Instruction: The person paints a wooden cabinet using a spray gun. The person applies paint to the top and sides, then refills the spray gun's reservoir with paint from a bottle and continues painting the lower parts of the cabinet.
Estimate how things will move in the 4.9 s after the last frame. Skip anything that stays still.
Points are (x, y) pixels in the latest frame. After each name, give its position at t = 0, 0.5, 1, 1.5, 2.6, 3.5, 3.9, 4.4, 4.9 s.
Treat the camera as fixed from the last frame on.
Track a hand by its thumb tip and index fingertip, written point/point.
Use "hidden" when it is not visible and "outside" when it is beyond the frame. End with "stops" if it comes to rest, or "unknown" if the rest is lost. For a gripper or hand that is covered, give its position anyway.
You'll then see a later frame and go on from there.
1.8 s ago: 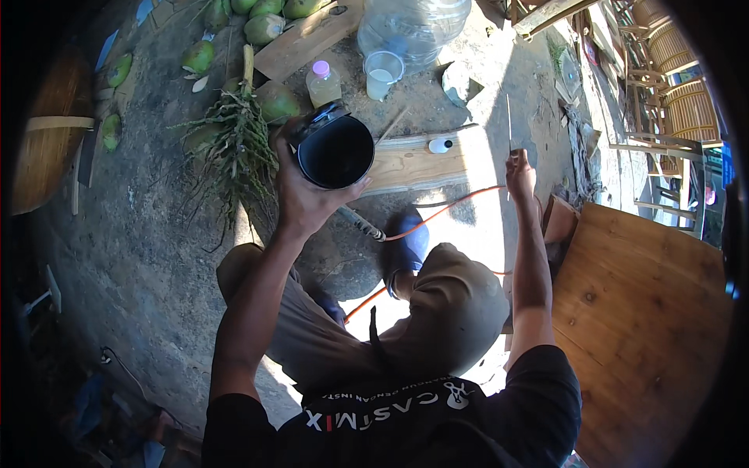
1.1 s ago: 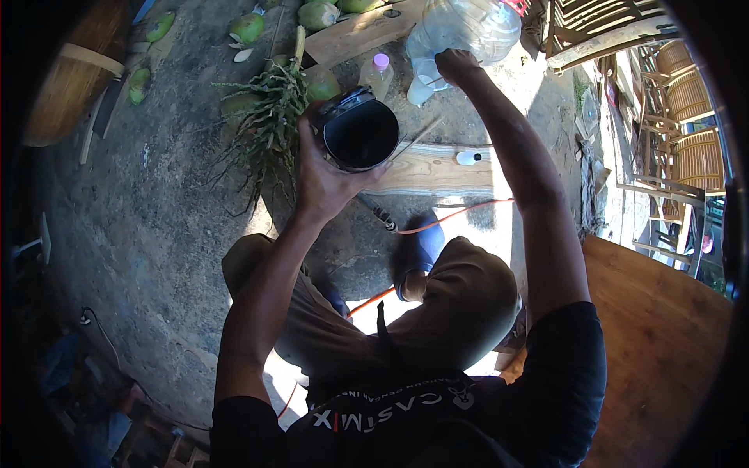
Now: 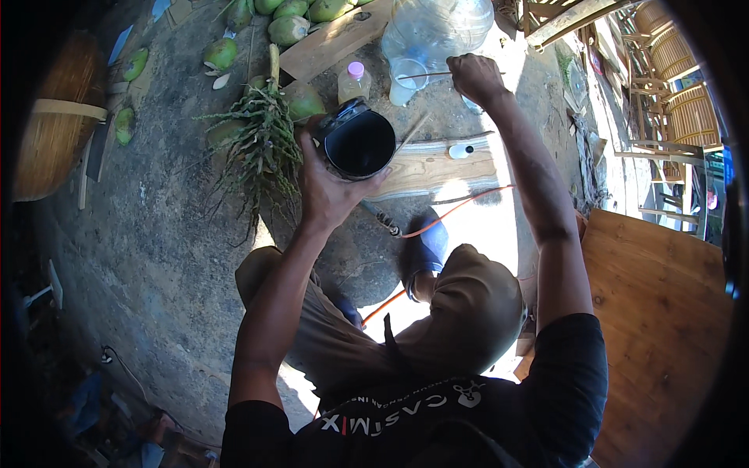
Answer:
spray gun with metal paint cup: (359, 152) (362, 153) (368, 164) (350, 170) (408, 158) (401, 154) (408, 154) (417, 162) (401, 163)
round metal paint cup lid: (345, 111) (355, 113) (363, 121) (334, 132) (407, 118) (397, 116) (404, 116) (405, 116) (393, 130)
thin wooden stirring stick: (445, 74) (509, 170) (487, 160) (509, 173) stops
clear plastic cup: (405, 81) (405, 81) (405, 81) (403, 77) (473, 141) (465, 141) (471, 141) (504, 139) (419, 83)
orange air hose: (460, 205) (460, 205) (460, 205) (460, 205) (466, 209) (467, 210) (468, 210) (473, 220) (511, 190)
left hand: (386, 171)/(329, 119) (388, 174)/(345, 121) (391, 183)/(346, 133) (381, 185)/(323, 136) (438, 170)/(395, 108) (434, 170)/(389, 106) (436, 172)/(391, 106) (438, 173)/(389, 110) (421, 175)/(385, 141)
right hand: (456, 71)/(456, 71) (517, 185)/(517, 183) (496, 155)/(499, 155) (387, 90)/(412, 73) (490, 167)/(489, 102) (486, 162)/(481, 101) (489, 162)/(480, 97) (478, 156)/(498, 104) (401, 94)/(429, 73)

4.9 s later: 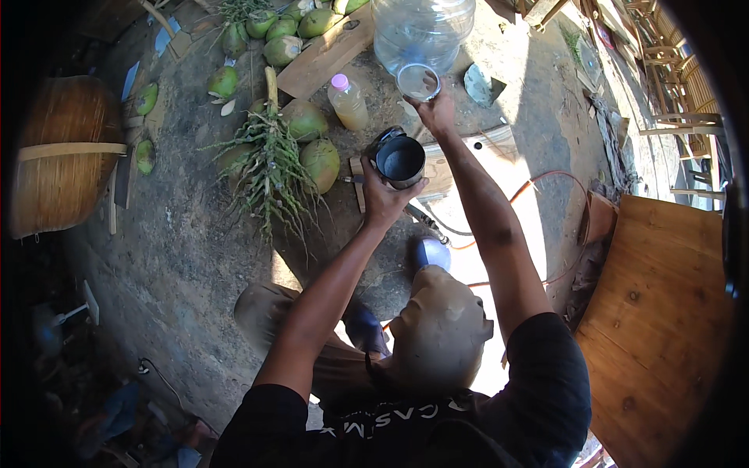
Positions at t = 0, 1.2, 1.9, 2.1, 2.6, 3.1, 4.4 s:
spray gun with metal paint cup: (401, 170) (422, 176) (425, 173) (431, 172) stops
round metal paint cup lid: (386, 137) (450, 160) (451, 172) stops
small white bottle: (473, 149) (473, 149) (469, 147) (477, 148) (468, 141) (452, 141) (447, 147)
small black bottle cap: (477, 145) (477, 145) (477, 144) (487, 145) (462, 136) (426, 143) (414, 155)
orange air hose: (523, 187) (538, 226) stops
left hand: (428, 179)/(388, 147) (441, 189)/(421, 161) (445, 185)/(425, 158) (445, 185)/(416, 156) (459, 145)/(468, 129) (429, 152)/(420, 131) (431, 162)/(424, 136)
right hand: (404, 96)/(430, 71) (457, 153)/(462, 152) (461, 157)/(484, 147) (464, 154)/(476, 147) (459, 154)/(469, 133) (458, 154)/(457, 129) (462, 155)/(455, 132)

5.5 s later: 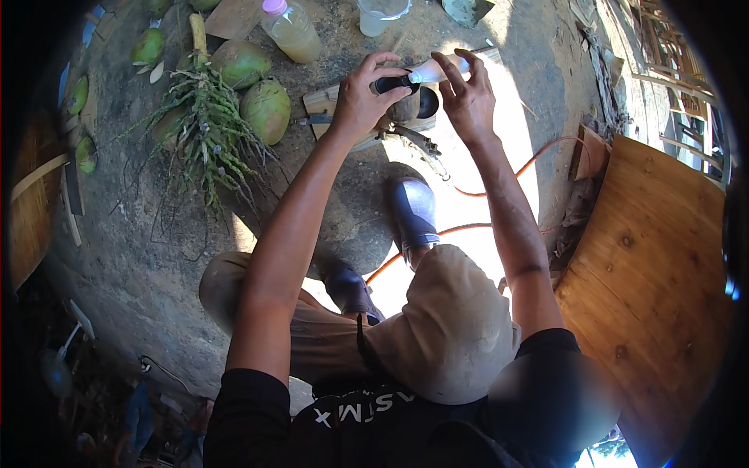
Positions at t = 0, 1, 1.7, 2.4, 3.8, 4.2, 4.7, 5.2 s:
spray gun with metal paint cup: (405, 109) (405, 109) (405, 109) (397, 99) (483, 133) (479, 140) (454, 134) (470, 138)
thin wooden stirring stick: (520, 101) (520, 101) (520, 101) (520, 101) (525, 182) (528, 185) (535, 187) (499, 156)
small white bottle: (433, 71) (450, 76) (460, 68) (476, 75) stops
small black bottle cap: (384, 84) hidden (416, 66) (470, 75) (484, 74) stops
left hand: (408, 92)/(401, 69) (392, 77)/(420, 61) (425, 73)/(431, 44) (409, 111)/(370, 81) (491, 155)/(475, 101) (483, 160)/(466, 111) (464, 152)/(442, 104) (474, 154)/(458, 107)
right hand: (445, 82)/(435, 54) (443, 88)/(446, 61) (444, 89)/(447, 61) (456, 85)/(468, 72) (547, 155)/(546, 155) (551, 153)/(550, 155) (564, 188)/(562, 184) (526, 148)/(522, 146)

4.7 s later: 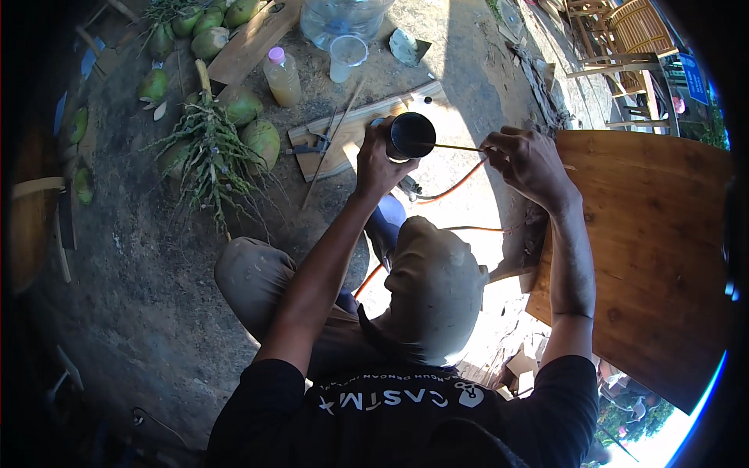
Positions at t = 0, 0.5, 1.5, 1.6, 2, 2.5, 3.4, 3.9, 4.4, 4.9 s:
spray gun with metal paint cup: (408, 142) (420, 142) (353, 152) (370, 147) (444, 124) (690, 209) hidden (727, 264) (717, 227) hidden
round metal paint cup lid: (378, 123) (378, 123) (370, 128) (377, 126) (551, 108) hidden hidden hidden hidden hidden
thin wooden stirring stick: (466, 149) (439, 139) (371, 105) (371, 105) hidden hidden hidden hidden hidden hidden
orange air hose: (461, 181) (461, 181) (461, 181) (461, 181) (562, 132) hidden hidden (720, 284) (725, 229) hidden
left hand: (418, 155)/(396, 120) (426, 155)/(408, 119) (380, 166)/(357, 139) (394, 164)/(372, 134) (457, 149)/(434, 108) (678, 227)/(677, 176) unknown
right hand: (490, 149)/(489, 148) (457, 131)/(455, 132) (367, 141)/(368, 121) (373, 139)/(368, 118) (503, 123)/(525, 102) (721, 229)/(724, 211) unknown

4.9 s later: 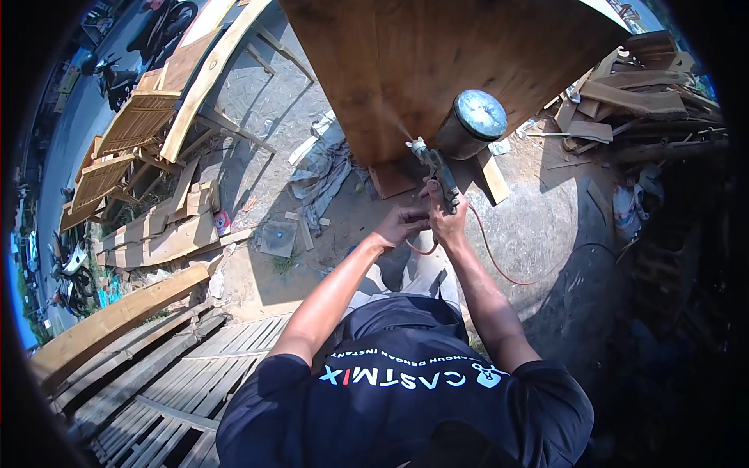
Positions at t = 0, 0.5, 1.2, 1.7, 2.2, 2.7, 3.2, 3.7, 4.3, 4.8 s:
spray gun with metal paint cup: (445, 154) (499, 62) (431, 141) (419, 165) (412, 172) (416, 164) (436, 135) (473, 92) (461, 109) (394, 162)
round metal paint cup lid: (480, 115) (567, 19) (446, 112) (426, 145) (415, 156) (422, 139) (450, 104) hidden hidden (406, 134)
orange air hose: (424, 252) (431, 197) (403, 208) (393, 202) (378, 216) (387, 211) (426, 209) (451, 156) (435, 145) (391, 227)
left hand: (430, 225)/(436, 217) (437, 158)/(443, 136) (359, 297)/(346, 282) (346, 245)/(335, 237) (346, 210)/(338, 197) (349, 203)/(342, 191) (347, 199)/(340, 188) (352, 196)/(347, 186) (353, 194)/(346, 186) (372, 197)/(375, 194)
right hand: (430, 182)/(428, 186) (464, 88)/(456, 92) (415, 158)/(419, 166) (409, 177)/(413, 181) (405, 184)/(410, 186) (408, 179)/(412, 181) (424, 150)/(429, 149) (453, 95)/(460, 90) (449, 89)/(451, 77) (391, 180)/(388, 177)

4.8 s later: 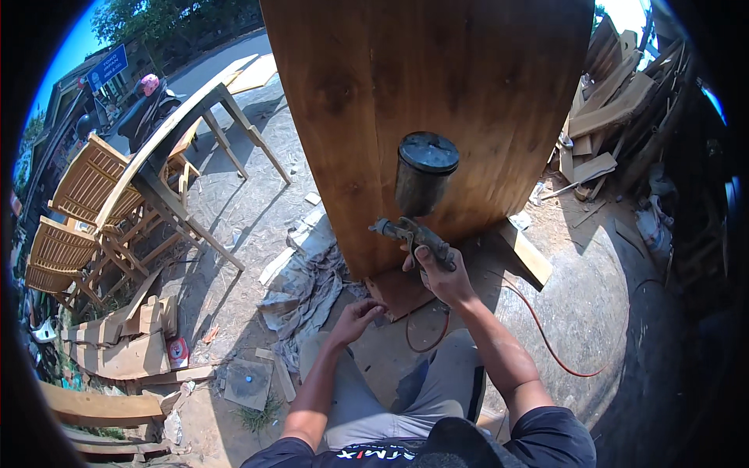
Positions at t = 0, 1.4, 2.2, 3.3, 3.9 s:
spray gun with metal paint cup: (417, 214) (305, 285) (298, 306) (290, 281) (299, 285)
round metal paint cup lid: (428, 152) (285, 243) (271, 265) (273, 239) (285, 244)
orange air hose: (428, 347) (393, 359) (384, 365) (544, 312) (532, 301)
left hand: (381, 310)/(386, 307) (360, 331)/(357, 315) (364, 340)/(360, 319) (315, 333)/(310, 331) (322, 327)/(312, 328)
right hand: (419, 246)/(409, 252) (314, 320)/(318, 317) (317, 336)/(316, 331) (304, 321)/(298, 306) (315, 323)/(310, 310)

